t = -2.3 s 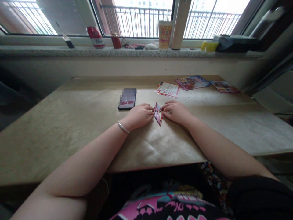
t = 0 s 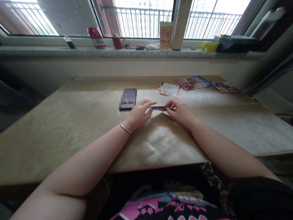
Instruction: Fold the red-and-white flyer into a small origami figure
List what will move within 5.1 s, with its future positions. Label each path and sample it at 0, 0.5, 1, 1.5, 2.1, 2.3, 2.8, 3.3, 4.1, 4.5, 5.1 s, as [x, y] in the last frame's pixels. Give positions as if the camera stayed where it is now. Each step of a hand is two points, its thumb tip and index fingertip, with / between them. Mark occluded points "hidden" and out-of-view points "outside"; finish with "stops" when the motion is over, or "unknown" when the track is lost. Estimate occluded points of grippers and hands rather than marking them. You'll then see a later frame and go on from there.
red-and-white folded flyer: [158, 109] [158, 114] [159, 113] [157, 117] [158, 118] [157, 117] [157, 116] stops
left hand: [152, 110]/[156, 103] [154, 114]/[159, 113] [156, 117]/[158, 118] [156, 114]/[155, 112] [155, 114]/[157, 111] [156, 114]/[156, 106] [156, 116]/[154, 108] [154, 115]/[156, 112] [153, 113]/[155, 114] [153, 114]/[155, 115] [153, 116]/[154, 116]
right hand: [167, 109]/[166, 109] [163, 118]/[161, 117] [165, 113]/[160, 113] [162, 115]/[159, 115] [160, 116]/[160, 112] [159, 116]/[160, 112] [160, 116]/[160, 111] [161, 114]/[161, 112] [162, 112]/[159, 113] [160, 114]/[158, 115] [162, 115]/[159, 116]

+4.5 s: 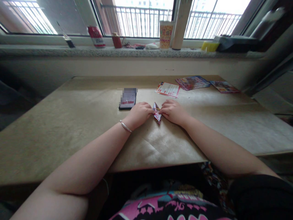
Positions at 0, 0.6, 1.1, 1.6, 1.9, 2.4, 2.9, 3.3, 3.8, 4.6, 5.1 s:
left hand: [153, 113]/[155, 115] [153, 115]/[154, 116] [152, 116]/[153, 116] [152, 117]/[155, 116] [151, 117]/[156, 116] [156, 122]/[159, 115] [156, 119]/[158, 116] [156, 118]/[157, 116] stops
right hand: [160, 114]/[158, 115] [162, 115]/[159, 116] [161, 115]/[160, 115] [162, 115]/[159, 113] [163, 115]/[160, 112] [162, 116]/[160, 107] [164, 114]/[160, 115] [163, 115]/[160, 114] [160, 116]/[159, 115] stops

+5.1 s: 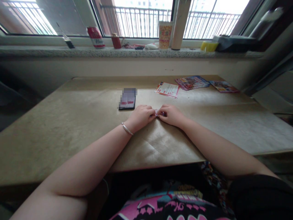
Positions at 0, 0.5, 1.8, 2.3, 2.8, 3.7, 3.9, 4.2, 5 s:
right hand: [159, 116]/[158, 117] [159, 114]/[161, 116] [161, 115]/[159, 115] [162, 114]/[160, 114] [162, 114]/[160, 115] [164, 115]/[159, 115] [165, 114]/[161, 115] [165, 114]/[161, 115] [167, 114]/[163, 115]

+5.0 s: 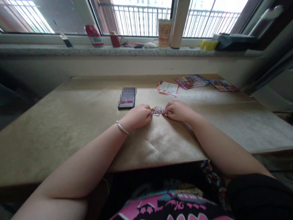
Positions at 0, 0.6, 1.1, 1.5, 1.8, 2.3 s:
left hand: [151, 115]/[150, 117] [155, 118]/[158, 113] [155, 118]/[155, 111] [156, 120]/[158, 113] [154, 116]/[158, 112] [154, 116]/[156, 118]
right hand: [167, 113]/[163, 115] [167, 113]/[164, 115] [164, 114]/[160, 115] [163, 115]/[160, 114] [160, 117]/[159, 116] [160, 117]/[161, 117]

